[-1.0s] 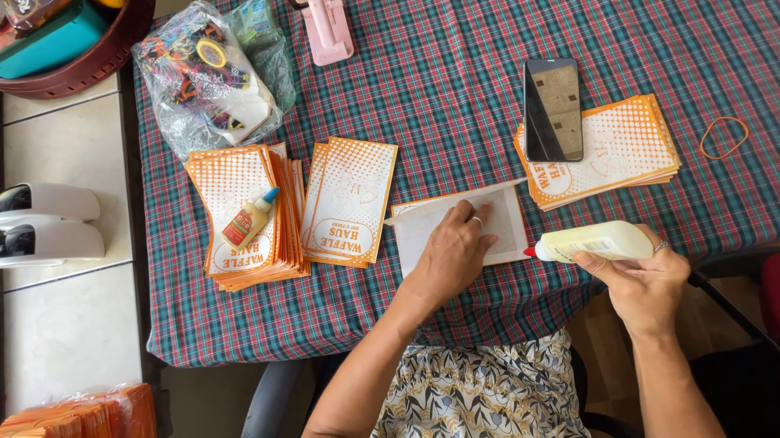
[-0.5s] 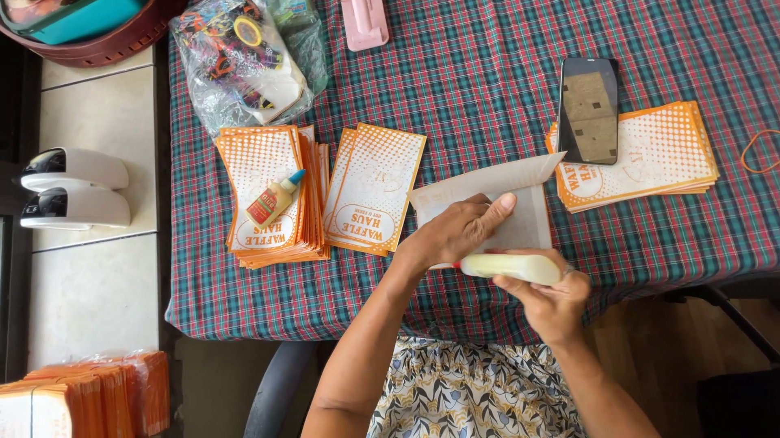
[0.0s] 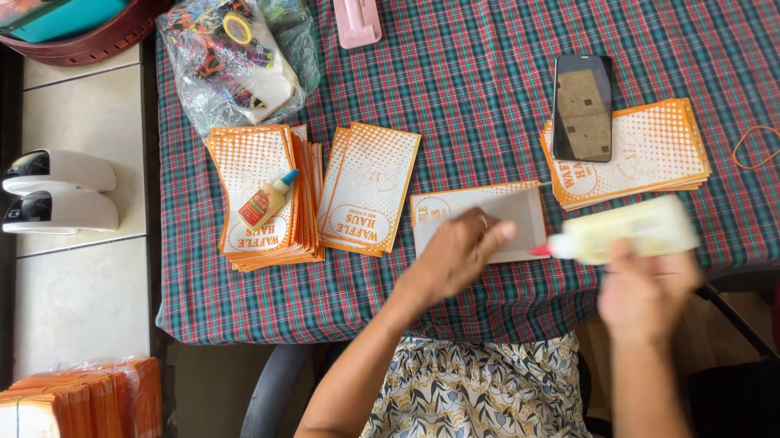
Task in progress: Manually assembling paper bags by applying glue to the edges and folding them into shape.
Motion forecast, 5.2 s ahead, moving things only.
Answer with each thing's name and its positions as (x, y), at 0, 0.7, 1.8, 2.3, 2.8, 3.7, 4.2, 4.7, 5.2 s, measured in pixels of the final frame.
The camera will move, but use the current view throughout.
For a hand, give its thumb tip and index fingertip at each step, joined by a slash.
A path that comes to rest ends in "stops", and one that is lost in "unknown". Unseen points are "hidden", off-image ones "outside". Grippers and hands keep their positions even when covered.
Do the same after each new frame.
white glue bottle with red tip: (622, 232) (704, 222) stops
orange and white paper bag: (478, 224) (482, 225) (482, 226) (478, 226) (484, 228) (399, 172) (365, 172) stops
orange and white paper bag: (630, 150) (630, 150) (630, 150) (630, 150) (630, 150) (624, 152) (635, 145) (706, 116) (567, 184)
left hand: (509, 228)/(496, 249) (451, 267)/(460, 256) (458, 267)/(460, 257) (508, 227)/(510, 191) (437, 224)/(424, 197) (360, 181)/(350, 213) (415, 194)/(372, 161) (400, 192)/(374, 169) (472, 219)/(464, 190)
right hand: (617, 243)/(652, 207) (637, 218)/(636, 216) (542, 260)/(536, 224) (541, 263)/(524, 191) (548, 255)/(545, 193) (661, 135)/(691, 126) (683, 114)/(702, 108) (771, 56)/(774, 55) (643, 145)/(664, 138)

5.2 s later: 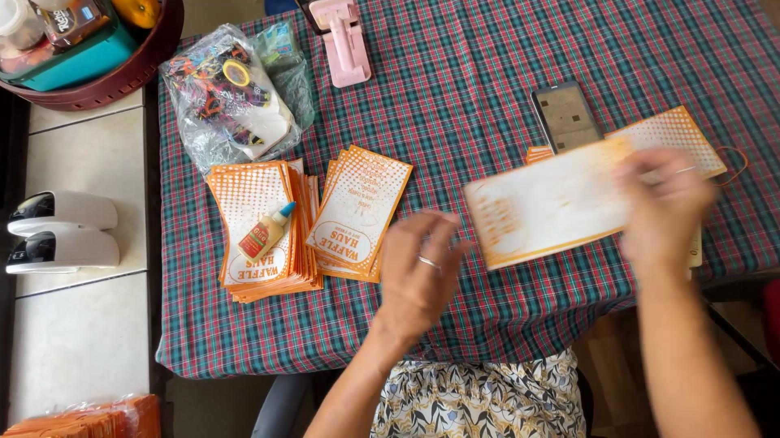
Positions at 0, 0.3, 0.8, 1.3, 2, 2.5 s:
orange and white paper bag: (555, 204) (489, 238) (487, 230) stops
left hand: (466, 243)/(456, 217) (499, 286)/(493, 262) (484, 267)/(475, 271) (474, 248)/(463, 250) (476, 259)/(469, 257) (467, 243)/(464, 244)
right hand: (622, 167)/(641, 160) (547, 211)/(552, 207) (582, 227)/(575, 222) (580, 235)/(564, 231) (582, 240)/(568, 237) (586, 241)/(561, 253)

